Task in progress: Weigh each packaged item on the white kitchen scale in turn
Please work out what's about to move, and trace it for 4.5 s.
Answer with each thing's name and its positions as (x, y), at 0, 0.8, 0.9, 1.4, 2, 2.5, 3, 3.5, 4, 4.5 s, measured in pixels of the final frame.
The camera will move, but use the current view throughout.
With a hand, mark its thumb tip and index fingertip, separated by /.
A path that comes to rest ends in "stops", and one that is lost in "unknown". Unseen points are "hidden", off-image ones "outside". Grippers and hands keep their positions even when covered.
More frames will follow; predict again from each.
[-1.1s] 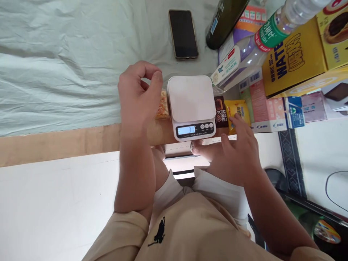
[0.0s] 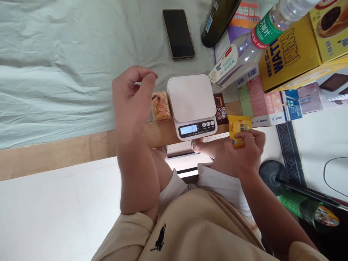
small yellow soap packet: (240, 130) (186, 94) (185, 95) (188, 97) (188, 97) (189, 99) (129, 100) (121, 112) (130, 112) (135, 110)
left hand: (150, 80)/(159, 80) (149, 78)/(156, 83) (148, 77)/(155, 82) (171, 87)/(182, 97) (183, 84)/(173, 112) (170, 98)/(172, 107) (126, 75)/(124, 87) (123, 100)/(123, 100) (139, 106)/(138, 99) (143, 114)/(143, 105)
right hand: (232, 141)/(235, 139) (185, 109)/(188, 98) (188, 111)/(193, 95) (216, 118)/(215, 105) (209, 117)/(211, 104) (186, 113)/(190, 92) (151, 114)/(142, 99) (134, 123)/(136, 115) (171, 122)/(169, 116) (187, 124)/(183, 121)

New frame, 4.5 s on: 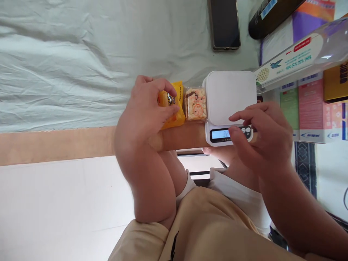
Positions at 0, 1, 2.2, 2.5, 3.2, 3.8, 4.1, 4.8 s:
small yellow soap packet: (171, 104) (175, 106) (180, 131) stops
brown cocoa biscuit packet: (260, 100) (260, 100) (259, 111) (262, 112) (230, 100) (230, 100) (230, 100) (185, 117)
left hand: (175, 109)/(176, 99) (180, 104)/(185, 89) (217, 93)/(222, 98) (238, 103)/(244, 108) (224, 89)/(226, 91) (205, 92)/(214, 95) (198, 87)/(204, 96) (146, 89)/(145, 90)
right hand: (231, 128)/(226, 123) (257, 123)/(255, 118) (254, 120)/(265, 113) (252, 121)/(268, 108) (247, 103)/(249, 96) (288, 86)/(285, 72) (236, 102)/(247, 84) (186, 128)/(180, 108)

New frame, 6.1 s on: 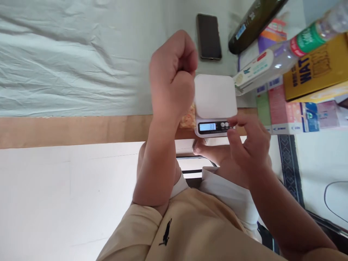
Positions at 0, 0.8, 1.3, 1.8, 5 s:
left hand: (184, 83)/(190, 72) (266, 141)/(275, 141) (265, 162)/(272, 164) (292, 139)/(304, 143) (219, 137)/(215, 106)
right hand: (228, 128)/(225, 124) (255, 151)/(247, 144) (239, 151)/(235, 144) (273, 148)/(258, 147) unknown

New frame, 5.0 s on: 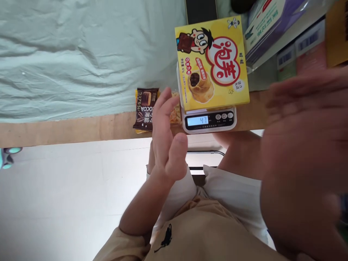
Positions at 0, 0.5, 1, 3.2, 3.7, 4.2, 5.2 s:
yellow cream puff box: (212, 64) (119, 88) (32, 111) (104, 107) stops
large yellow COME ON carton: (337, 36) (337, 36) hidden outside (308, 54) (232, 41) (228, 38)

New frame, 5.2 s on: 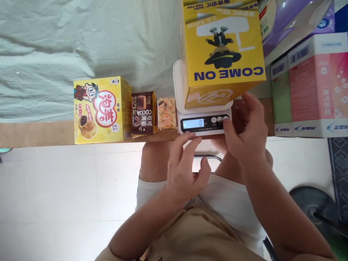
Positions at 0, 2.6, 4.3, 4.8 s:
large yellow COME ON carton: (222, 49) (52, 99) (46, 88) (46, 88)
pink toothpaste box: (321, 86) (321, 86) (322, 81) outside
left hand: (203, 157)/(205, 141) outside outside/(337, 113) outside/(345, 151)
right hand: (223, 122)/(241, 93) (13, 194)/outside unknown

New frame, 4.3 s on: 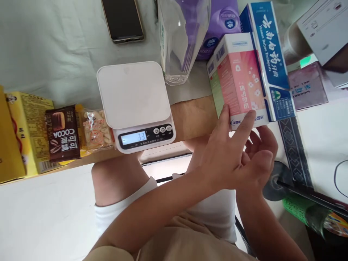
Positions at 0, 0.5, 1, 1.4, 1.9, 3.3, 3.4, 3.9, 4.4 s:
pink toothpaste box: (242, 81) (253, 100) (149, 104) (142, 89) (142, 89) (142, 89) (142, 89) (94, 64) (32, 46)
left hand: (284, 166)/(254, 111) (260, 234)/(248, 154) (150, 228)/(124, 167) (117, 214)/(122, 174) (133, 176)/(147, 177) (66, 195)/(105, 197) (83, 182)/(102, 191) (48, 202)/(77, 207) (130, 215)/(140, 192)

